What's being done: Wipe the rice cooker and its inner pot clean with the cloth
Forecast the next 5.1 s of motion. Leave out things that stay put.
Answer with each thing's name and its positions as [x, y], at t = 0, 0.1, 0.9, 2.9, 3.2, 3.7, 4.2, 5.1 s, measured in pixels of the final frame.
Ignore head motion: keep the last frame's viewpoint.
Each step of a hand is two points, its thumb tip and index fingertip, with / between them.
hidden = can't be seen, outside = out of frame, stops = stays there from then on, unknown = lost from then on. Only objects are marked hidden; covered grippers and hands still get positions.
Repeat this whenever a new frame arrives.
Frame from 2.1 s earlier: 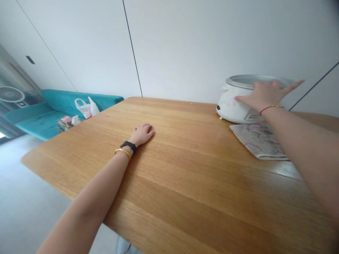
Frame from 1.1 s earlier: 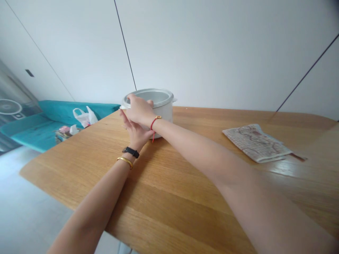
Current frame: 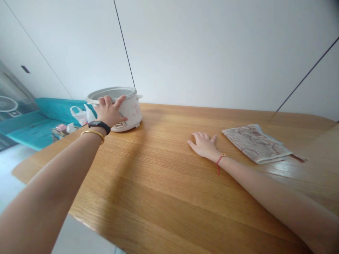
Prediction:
white rice cooker body: [117, 111] [114, 111] [108, 111] stops
metal inner pot: [112, 95] [110, 94] [104, 93] stops
patterned cloth: [256, 144] [256, 144] [261, 140] [89, 148] [94, 147] stops
left hand: [128, 117]/[123, 96] [126, 117]/[121, 96] [129, 121]/[122, 102] [121, 137]/[113, 136] [132, 135]/[127, 128] [150, 143]/[148, 135] stops
right hand: [189, 141]/[191, 135] [189, 141]/[190, 136] [213, 131]/[221, 131] [192, 138]/[190, 139] stops

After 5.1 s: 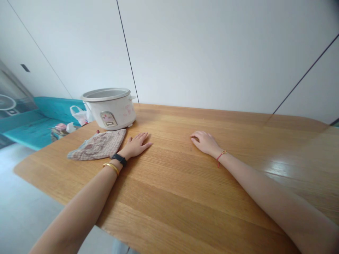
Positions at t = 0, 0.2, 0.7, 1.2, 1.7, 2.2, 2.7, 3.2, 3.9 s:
right hand: [193, 138]/[191, 139] [193, 138]/[191, 139] [193, 138]/[191, 139] [193, 138]/[190, 138] [195, 131]/[197, 123] [200, 121]/[203, 121] [203, 122]/[207, 121] [205, 126]/[204, 128] [196, 136]/[191, 136]

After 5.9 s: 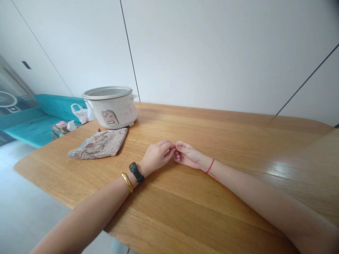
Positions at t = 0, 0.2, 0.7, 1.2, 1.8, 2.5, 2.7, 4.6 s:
white rice cooker body: [111, 109] [111, 109] [111, 109] [111, 109] [111, 109] [111, 109] [111, 109] [169, 108]
metal inner pot: [108, 92] [108, 92] [108, 92] [108, 92] [108, 92] [108, 92] [108, 92] [169, 90]
left hand: [173, 149]/[175, 151] [172, 150]/[174, 151] [172, 151]/[172, 153] [171, 151]/[172, 154] [164, 142]/[164, 145] [165, 144]/[165, 146] [166, 145]/[167, 146] [172, 107]/[161, 97]

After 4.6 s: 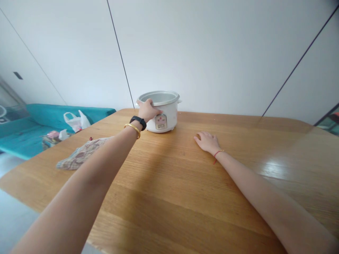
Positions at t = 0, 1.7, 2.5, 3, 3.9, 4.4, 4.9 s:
white rice cooker body: [159, 114] [161, 101] stops
metal inner pot: [159, 97] [165, 98] hidden hidden [152, 135] [157, 137] [157, 134]
patterned cloth: [83, 153] [174, 144] [167, 145] [167, 145] [196, 151] [177, 122] [160, 156]
left hand: [162, 113]/[152, 104] [171, 148]/[169, 150] unknown
right hand: [195, 137]/[196, 135] [168, 154]/[166, 148] [168, 153]/[166, 147] [168, 154]/[166, 147] [191, 149]/[188, 146] [186, 137]/[181, 121] [143, 147]/[141, 154]

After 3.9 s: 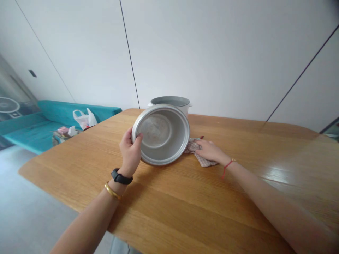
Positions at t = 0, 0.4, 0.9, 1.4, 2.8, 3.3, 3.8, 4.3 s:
metal inner pot: [161, 134] [165, 137] [166, 133] [167, 136] [162, 136] [163, 135] [168, 138] [167, 135]
patterned cloth: [200, 152] [184, 123] [166, 155] hidden [178, 120] [186, 121] [157, 147] [165, 148]
left hand: [143, 133]/[139, 127] [153, 135]/[149, 129] [150, 135]/[144, 128] [143, 133]/[141, 127] [148, 147]/[145, 136] [151, 150]/[150, 137] [151, 139]/[150, 135] [153, 141]/[150, 137]
right hand: [195, 150]/[193, 147] [192, 138]/[187, 122] [151, 146]/[148, 151] unknown

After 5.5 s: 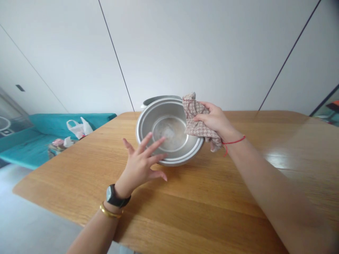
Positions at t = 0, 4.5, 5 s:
white rice cooker body: [158, 99] hidden [159, 118]
metal inner pot: [170, 131] [224, 117] [224, 118]
patterned cloth: [199, 121] [182, 166] [182, 158]
right hand: [193, 118]/[193, 105] [236, 118]/[249, 118] [171, 166]/[168, 154]

